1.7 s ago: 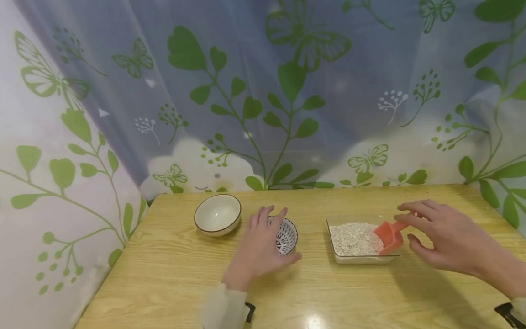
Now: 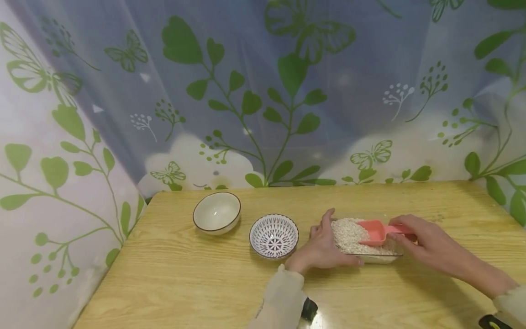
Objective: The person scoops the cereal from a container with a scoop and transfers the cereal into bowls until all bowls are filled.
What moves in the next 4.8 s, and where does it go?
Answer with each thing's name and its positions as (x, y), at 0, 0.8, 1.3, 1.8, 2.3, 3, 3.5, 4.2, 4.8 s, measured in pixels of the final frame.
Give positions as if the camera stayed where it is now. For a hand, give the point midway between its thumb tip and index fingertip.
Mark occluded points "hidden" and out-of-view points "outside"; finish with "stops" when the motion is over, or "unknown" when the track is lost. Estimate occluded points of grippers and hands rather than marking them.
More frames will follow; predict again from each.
pink plastic scoop: (379, 232) (392, 236) (395, 227) (390, 229) (386, 228) (380, 222) (361, 218) (322, 218) (310, 220)
black-and-white patterned bowl: (274, 237) (274, 237) (274, 237) (274, 237) (275, 236) (281, 237) (288, 237) stops
left hand: (344, 229) (347, 229) (347, 229) (347, 226) (288, 221) (277, 233) (285, 231) stops
right hand: (381, 229) (396, 236) (402, 230) (399, 230) (397, 228) (392, 222) (372, 217) (332, 214) (318, 214)

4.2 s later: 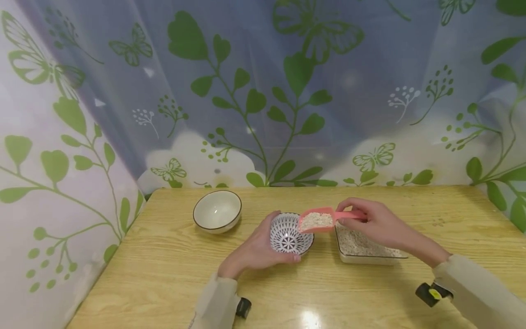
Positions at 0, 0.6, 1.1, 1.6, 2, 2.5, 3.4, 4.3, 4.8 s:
pink plastic scoop: (324, 219) (312, 221) (312, 220) (310, 218) (329, 211) (364, 217) (401, 227) (399, 229) (393, 236)
left hand: (287, 229) (289, 229) (288, 229) (287, 229) (286, 229) (315, 219) (351, 228) stops
right hand: (334, 215) (320, 215) (317, 214) (316, 213) (337, 207) (375, 214) (408, 220) (400, 223) (396, 231)

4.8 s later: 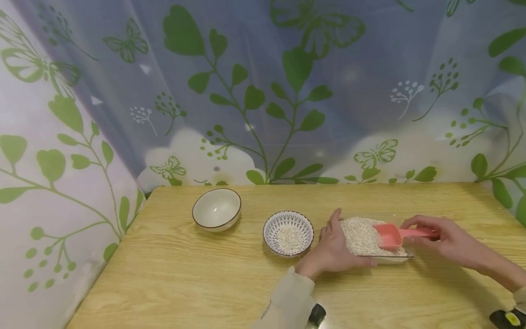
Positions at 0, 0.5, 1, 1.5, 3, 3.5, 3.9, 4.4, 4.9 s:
pink plastic scoop: (394, 235) (389, 236) (392, 236) (397, 233) (392, 214) (370, 210) (349, 211) (324, 213) (309, 224)
left hand: (353, 228) (355, 228) (353, 229) (353, 228) (293, 222) (286, 225) stops
right hand: (397, 230) (389, 232) (393, 231) (404, 228) (402, 214) (382, 210) (361, 209) (337, 210) (315, 218)

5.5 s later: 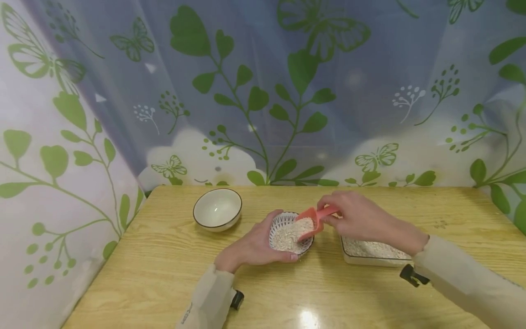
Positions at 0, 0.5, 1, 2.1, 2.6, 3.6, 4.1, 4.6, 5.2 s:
pink plastic scoop: (311, 222) (311, 218) (315, 216) (366, 218) (372, 234) (405, 228) (409, 226) (401, 229) (396, 235)
left hand: (287, 228) (287, 228) (287, 228) (311, 225) (333, 227) (357, 230) stops
right hand: (317, 215) (318, 211) (321, 211) (377, 216) (383, 227) (409, 221) (408, 218) (400, 219) (400, 229)

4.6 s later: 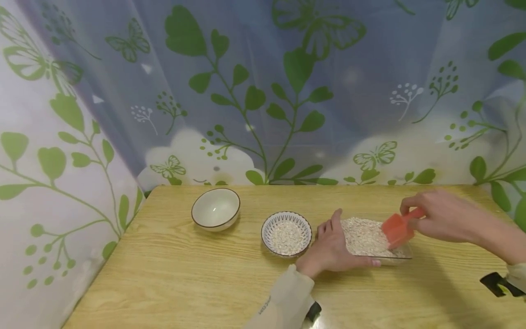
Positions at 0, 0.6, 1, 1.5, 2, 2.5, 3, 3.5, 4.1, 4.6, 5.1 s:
pink plastic scoop: (399, 228) (395, 234) (394, 235) (390, 236) (396, 237) (398, 227) (399, 221) (398, 219) (390, 215) (373, 211) (352, 211)
left hand: (354, 227) (355, 228) (355, 228) (355, 228) (355, 228) (355, 228) (356, 228) (357, 224) (311, 215) (283, 220) (284, 226)
right hand: (399, 218) (399, 228) (397, 230) (390, 232) (398, 232) (406, 224) (408, 222) (408, 221) (399, 217) (384, 211) (362, 210)

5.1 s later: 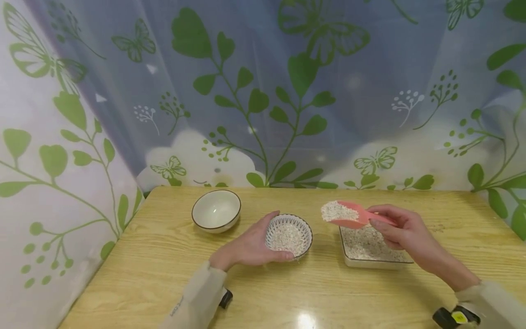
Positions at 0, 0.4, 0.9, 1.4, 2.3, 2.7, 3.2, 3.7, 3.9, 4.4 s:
pink plastic scoop: (353, 215) (334, 217) (312, 225) (313, 224) (312, 218) (314, 212) (323, 219) (333, 220) (344, 220) (371, 225)
left hand: (284, 228) (284, 230) (284, 230) (284, 230) (284, 231) (284, 231) (284, 230) (283, 229) (286, 228) (316, 222)
right hand: (363, 214) (345, 216) (322, 220) (318, 218) (318, 212) (322, 208) (333, 216) (344, 216) (356, 217) (381, 221)

